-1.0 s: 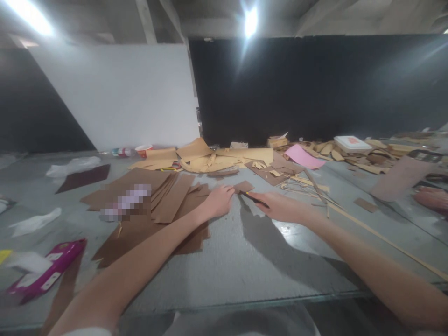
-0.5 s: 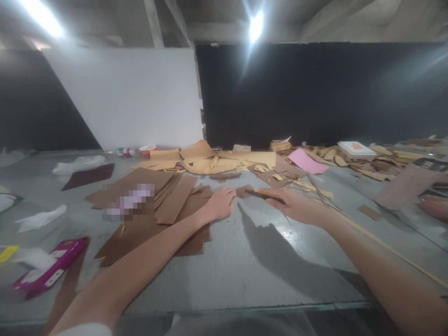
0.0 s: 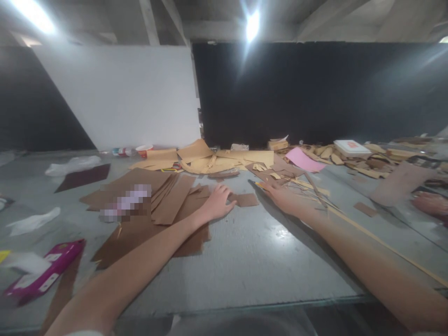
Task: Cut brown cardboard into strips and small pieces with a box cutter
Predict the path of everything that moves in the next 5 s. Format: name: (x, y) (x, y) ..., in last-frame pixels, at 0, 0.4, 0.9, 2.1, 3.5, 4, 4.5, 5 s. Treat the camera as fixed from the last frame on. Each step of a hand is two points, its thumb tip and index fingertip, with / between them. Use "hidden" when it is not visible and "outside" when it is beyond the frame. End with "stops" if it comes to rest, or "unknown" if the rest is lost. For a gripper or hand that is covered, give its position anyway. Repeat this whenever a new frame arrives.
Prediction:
small brown cardboard rectangle: (244, 200) (243, 197) (246, 208) (243, 214) (252, 212) (250, 209) (250, 208) (245, 210)
small brown cardboard triangle: hidden hidden hidden hidden (234, 224) (231, 206) (195, 189) (198, 193)
left hand: (236, 202)/(234, 197) (236, 202)/(233, 199) (236, 211)/(236, 212) (239, 215)/(236, 218) (240, 216)/(235, 222) (233, 197)/(232, 204) (208, 184)/(205, 175) (242, 208)/(240, 213)
right hand: (266, 192)/(259, 183) (260, 195)/(256, 185) (248, 219)/(240, 199) (244, 211)/(246, 213) (249, 205)/(249, 208) (248, 203)/(247, 206) (248, 202)/(248, 205) (245, 203)/(244, 204)

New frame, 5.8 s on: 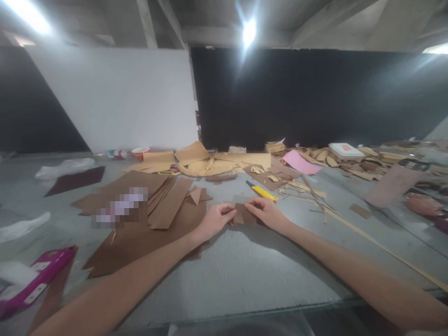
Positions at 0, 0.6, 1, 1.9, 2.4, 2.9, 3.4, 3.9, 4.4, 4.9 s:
right hand: (245, 205)/(247, 212) (246, 204)/(246, 209) (246, 203)/(246, 209) (246, 207)/(246, 212) (247, 202)/(248, 207) (244, 217)/(243, 219) (245, 212)/(241, 212) (244, 217)/(235, 213) (242, 224)/(233, 218) (243, 225)/(234, 221)

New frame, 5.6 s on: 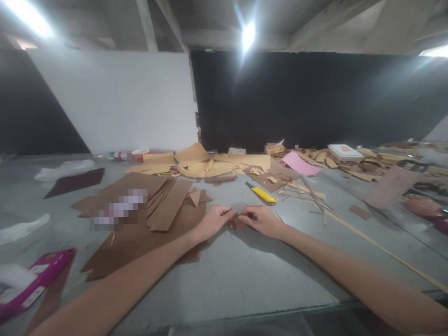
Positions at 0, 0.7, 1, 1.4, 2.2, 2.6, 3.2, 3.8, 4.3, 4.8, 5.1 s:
small brown cardboard rectangle: (238, 221) (238, 222) (238, 222) (239, 221) (239, 221) (239, 220) (240, 223) (240, 219) (244, 217) (243, 210) (242, 210)
right hand: (239, 218)/(243, 224) (239, 218)/(243, 223) (239, 218)/(243, 223) (239, 217)/(243, 223) (238, 217)/(242, 225) (239, 214)/(244, 223) (239, 218)/(244, 226) (242, 210)/(251, 222) (243, 205)/(249, 214) (240, 212)/(246, 219) (239, 214)/(247, 224)

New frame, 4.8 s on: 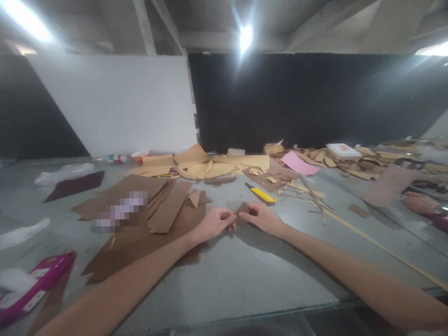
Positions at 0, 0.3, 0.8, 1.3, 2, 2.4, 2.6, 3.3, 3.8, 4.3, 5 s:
left hand: (240, 217)/(235, 227) (240, 216)/(236, 225) (241, 219)/(236, 230) (241, 219)/(235, 229) (240, 214)/(234, 224) (241, 218)/(236, 228) (240, 214)/(236, 225) (234, 206)/(235, 217) (238, 211)/(234, 219) (237, 217)/(241, 215) (237, 225)/(247, 222)
right hand: (239, 213)/(246, 220) (239, 214)/(247, 224) (239, 211)/(245, 219) (241, 208)/(251, 220) (239, 212)/(247, 223) (242, 209)/(251, 220) (245, 203)/(252, 215) (242, 210)/(243, 216) (240, 211)/(245, 220) (245, 209)/(238, 209) (250, 206)/(242, 203)

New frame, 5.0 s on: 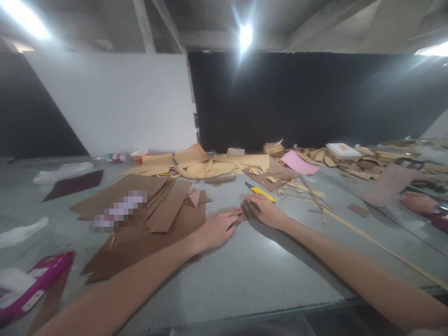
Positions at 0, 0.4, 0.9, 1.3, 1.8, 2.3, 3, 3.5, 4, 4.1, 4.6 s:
yellow box cutter: (261, 192) (261, 192) (261, 192) (261, 192) (261, 192) (261, 192) (257, 190) (242, 203) (246, 207) (246, 207) (244, 211)
small brown cardboard rectangle: (243, 213) (242, 214) (240, 215) (241, 216) (241, 216) (241, 217) (231, 207) stops
left hand: (236, 224)/(246, 221) (236, 221)/(249, 218) (236, 221)/(245, 219) (237, 219)/(245, 219) (238, 221)/(246, 220) (237, 222)/(245, 221) (230, 212)/(232, 212) stops
right hand: (250, 205)/(242, 202) (247, 216)/(242, 212) (248, 213)/(240, 211) (248, 214)/(240, 211) (248, 214)/(240, 210) (248, 214)/(240, 209) (262, 196)/(254, 188) (252, 209)/(242, 201) (251, 212)/(241, 203) (251, 212)/(241, 203) (250, 218)/(240, 204)

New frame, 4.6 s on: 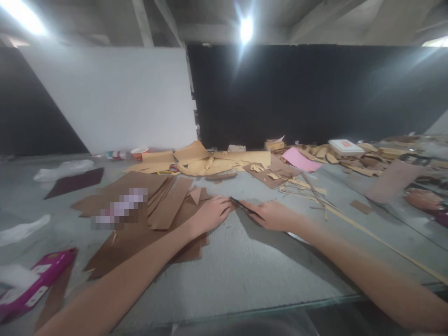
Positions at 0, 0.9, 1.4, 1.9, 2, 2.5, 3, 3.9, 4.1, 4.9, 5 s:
yellow box cutter: (245, 208) (243, 208) (244, 208) (243, 207) (243, 207) (244, 207) (244, 207) (248, 207) (249, 207) (258, 212) (261, 208)
right hand: (251, 215)/(241, 201) (246, 215)/(239, 199) (245, 214)/(239, 200) (247, 213)/(239, 198) (247, 214)/(239, 199) (248, 215)/(238, 200) (252, 215)/(237, 201) (258, 216)/(239, 201) (259, 217)/(239, 202) (269, 219)/(247, 208) (270, 212)/(250, 203)

